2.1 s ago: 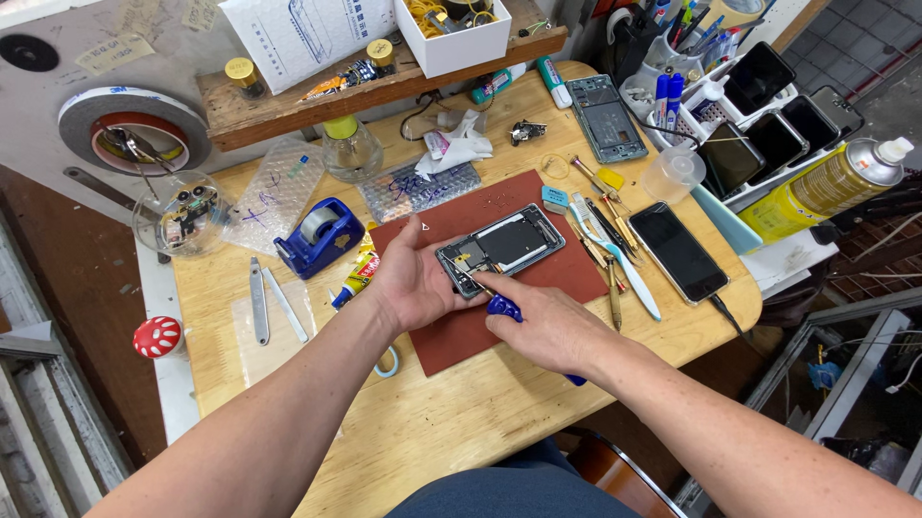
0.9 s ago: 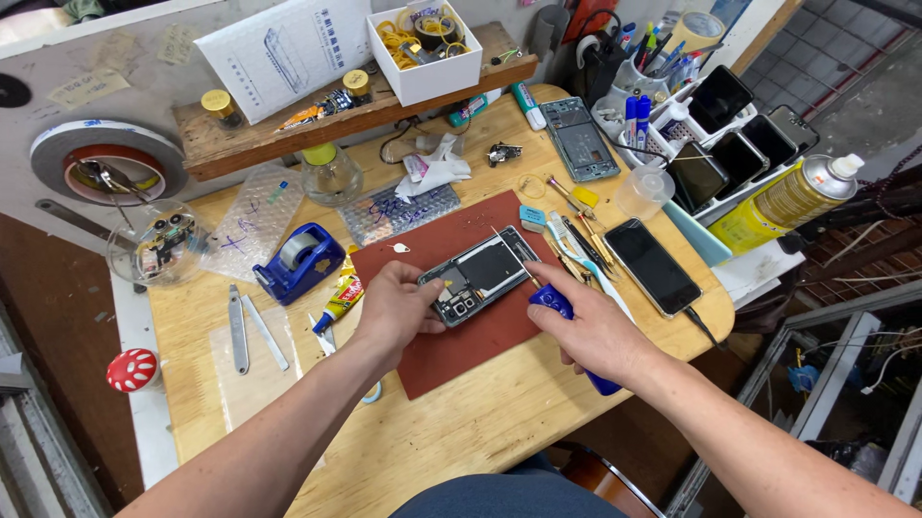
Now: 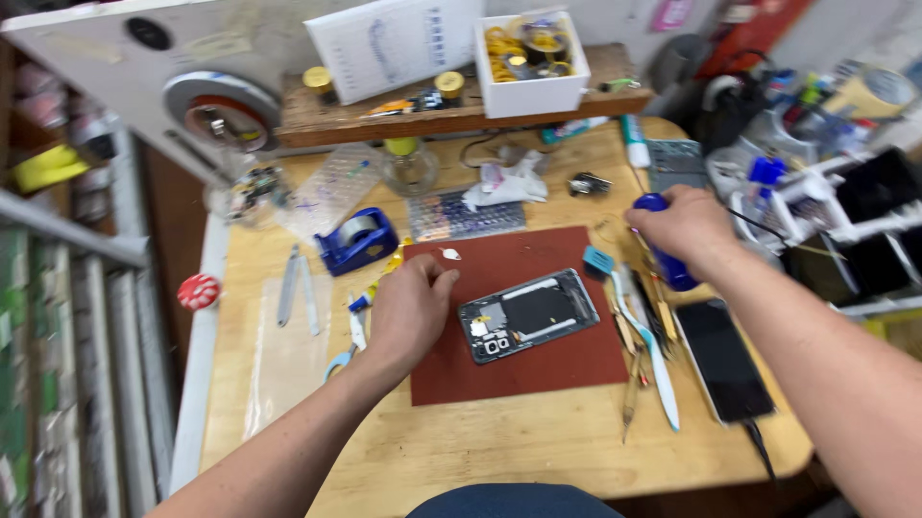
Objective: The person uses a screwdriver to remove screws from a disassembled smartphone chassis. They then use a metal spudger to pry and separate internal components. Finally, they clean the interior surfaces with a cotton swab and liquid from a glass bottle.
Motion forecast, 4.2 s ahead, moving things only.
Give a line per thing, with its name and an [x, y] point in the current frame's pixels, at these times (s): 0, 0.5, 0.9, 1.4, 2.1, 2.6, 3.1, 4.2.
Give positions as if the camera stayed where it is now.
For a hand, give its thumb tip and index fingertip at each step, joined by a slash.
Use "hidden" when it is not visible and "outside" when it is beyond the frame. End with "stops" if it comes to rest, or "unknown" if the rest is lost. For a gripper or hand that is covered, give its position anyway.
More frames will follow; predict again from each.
blue electric screwdriver: [664, 242] [751, 169] [830, 70] outside [724, 9] [724, 9] [724, 9] hidden
large crumpled white tissue: [509, 181] [509, 181] hidden hidden [522, 163] [542, 189] stops
small white tissue wad: hidden hidden hidden hidden hidden [585, 174] [779, 303] hidden
left hand: [454, 272]/[439, 284] [291, 300]/[245, 263] [606, 148]/[604, 150] [573, 183]/[564, 179] [535, 144]/[537, 148] [573, 185]/[572, 181] [769, 297]/[760, 291] [547, 222]/[548, 216]
right hand: [627, 215]/[660, 204] [680, 160]/[680, 159] [808, 63]/[803, 73] outside [697, 70]/[695, 62] [587, 175]/[585, 175] [788, 316]/[790, 293] outside

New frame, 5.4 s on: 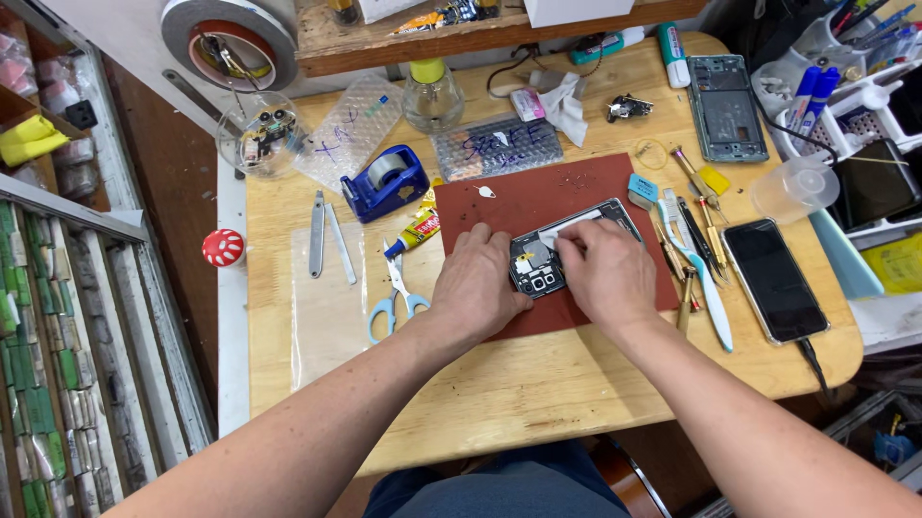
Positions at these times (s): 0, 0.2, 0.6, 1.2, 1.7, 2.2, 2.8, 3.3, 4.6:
small white tissue wad: [555, 245] [590, 219] [541, 236] [513, 238] [508, 233] [518, 225] [608, 138] stops
left hand: [527, 308]/[504, 252] [525, 309]/[504, 253] [526, 313]/[499, 234] [524, 305]/[501, 257] [521, 303]/[501, 248] [526, 311]/[503, 243] [522, 296]/[505, 231] [525, 298]/[504, 234] [515, 215]/[507, 214]
right hand: [569, 240]/[576, 236] [595, 222]/[603, 223] [554, 240]/[559, 235] [528, 244]/[530, 242] [519, 243]/[522, 239] [532, 228]/[532, 223] [683, 226]/[680, 216] [679, 218]/[687, 203] [562, 251]/[564, 227]

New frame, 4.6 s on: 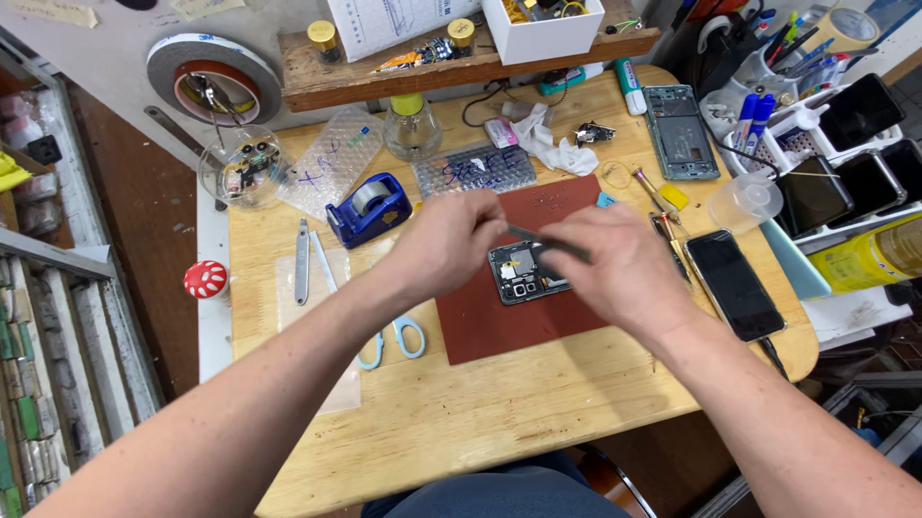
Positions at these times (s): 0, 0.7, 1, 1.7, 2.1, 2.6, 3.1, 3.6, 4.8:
flat metal spudger: [545, 240] [575, 239] [576, 240] [571, 239] [572, 238] [570, 237] [572, 234] [567, 238] [530, 211]
left hand: [501, 227]/[494, 227] [514, 306]/[492, 242] stops
right hand: [548, 258]/[549, 235] [571, 236]/[577, 231] [568, 237]/[573, 232] [563, 236]/[572, 231] [565, 237]/[572, 231] [563, 236]/[571, 228] [560, 234]/[568, 228] [552, 239]/[560, 233] [524, 217]/[521, 225]

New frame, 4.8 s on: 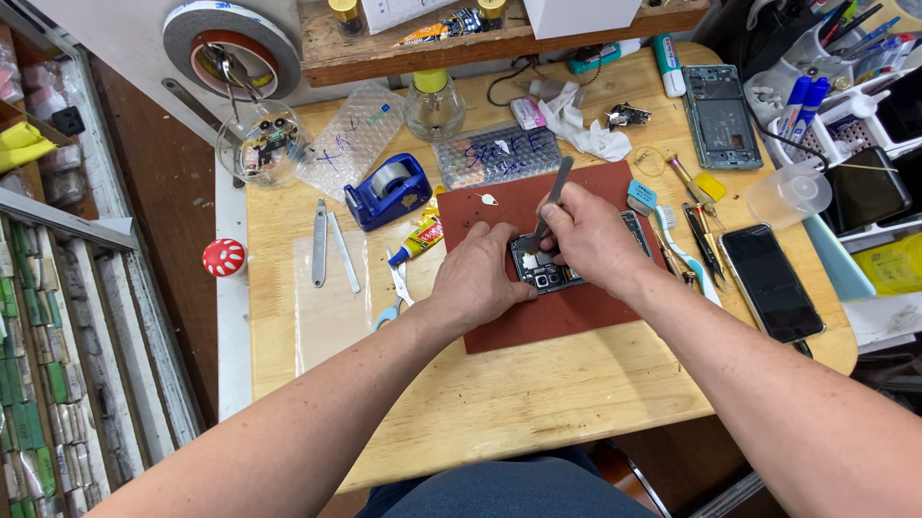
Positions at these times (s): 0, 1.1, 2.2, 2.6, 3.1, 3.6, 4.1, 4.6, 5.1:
small white tissue wad: [609, 144] [609, 144] [836, 112] outside [665, 162] [499, 141] [450, 140] [426, 157] hidden
flat metal spudger: [550, 201] [574, 189] [604, 87] [608, 92] [612, 99] stops
clear glass bottle: [434, 108] [434, 108] [434, 108] [434, 108] [434, 108] [423, 111] [396, 126] [317, 143] [305, 215]
yellow bottle cap: [429, 79] [429, 79] [429, 79] [429, 79] [429, 79] [417, 87] [385, 113] [290, 131] [273, 200]
blue tape dispenser: [388, 191] [388, 191] [388, 191] [388, 191] [388, 191] [388, 191] [388, 191] [388, 191] [367, 162]
left hand: [532, 301]/[513, 238] [538, 286]/[511, 227] [587, 104]/[590, 101] [677, 108]/[665, 98] [544, 140]/[521, 126] [444, 101]/[407, 106] [412, 130]/[384, 109] [328, 148]/[297, 127] [314, 218]/[292, 202]
right hand: [545, 209]/[542, 217] [565, 185]/[558, 195] [833, 124]/[835, 107] outside [654, 154]/[648, 158] [492, 129]/[487, 92] [446, 145]/[443, 106] [426, 159]/[413, 146] [391, 191]/[364, 187]

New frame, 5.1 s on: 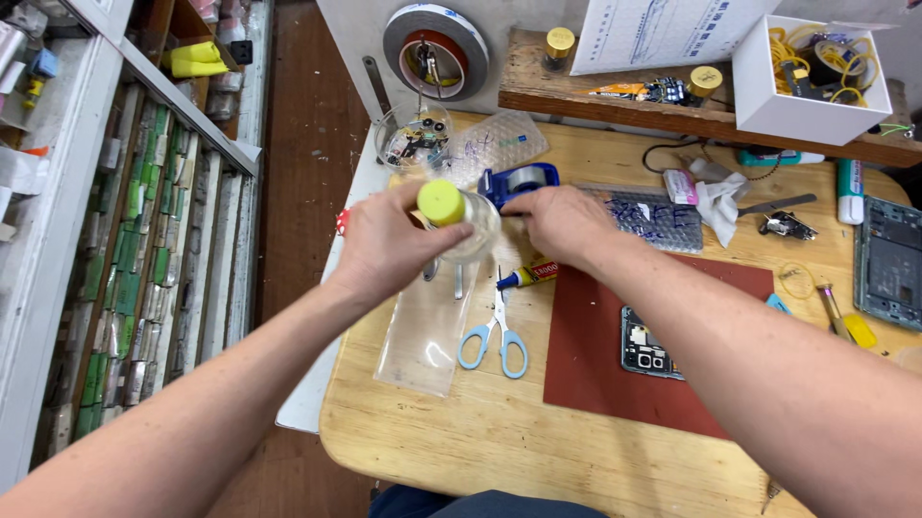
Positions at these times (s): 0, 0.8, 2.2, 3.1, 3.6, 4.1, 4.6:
small white tissue wad: hidden hidden hidden [544, 178] [526, 192] [505, 202] [541, 174]
clear glass bottle: [461, 224] [519, 225] [513, 232] stops
yellow bottle cap: [441, 201] [521, 201] [426, 198] stops
clear round dish of small parts: [415, 140] [415, 140] [435, 138] stops
left hand: [468, 230]/[449, 206] [529, 220]/[520, 180] [444, 174]/[405, 126] [493, 196]/[497, 172] [494, 238]/[491, 214] [478, 238]/[474, 213] [479, 239]/[477, 214]
right hand: [531, 223]/[504, 208] [517, 248]/[512, 191] [546, 219]/[550, 219] [561, 166]/[552, 162] [533, 189]/[534, 184] [520, 196]/[513, 190] [557, 168]/[543, 162]

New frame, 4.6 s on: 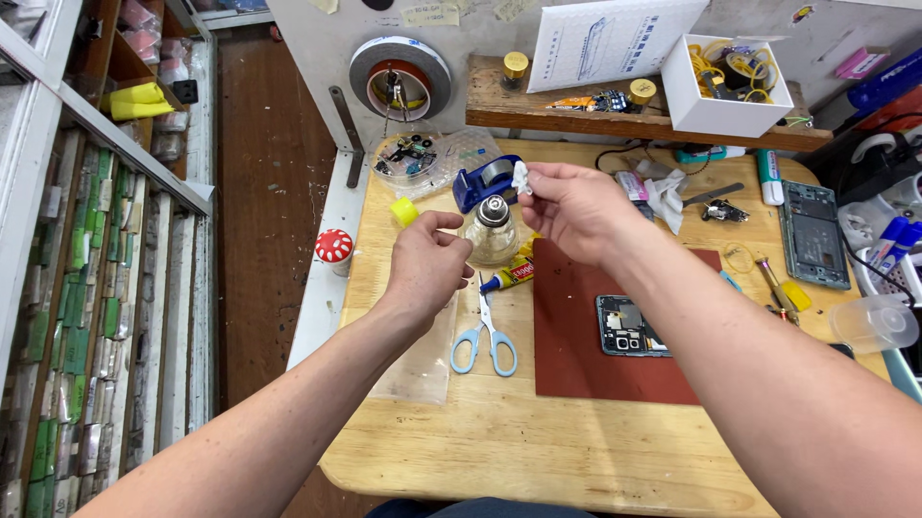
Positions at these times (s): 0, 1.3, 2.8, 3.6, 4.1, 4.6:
small white tissue wad: [520, 178] hidden [644, 307] hidden hidden hidden
left hand: [467, 245]/[460, 223] [612, 361]/[602, 297] [608, 361]/[603, 306] [605, 360]/[599, 308] [607, 362]/[600, 308] [609, 354]/[599, 298]
right hand: [531, 173]/[517, 170] [627, 327]/[625, 321] [648, 312]/[647, 307] [639, 322]/[636, 316] [633, 323]/[630, 319] [621, 309]/[620, 305]

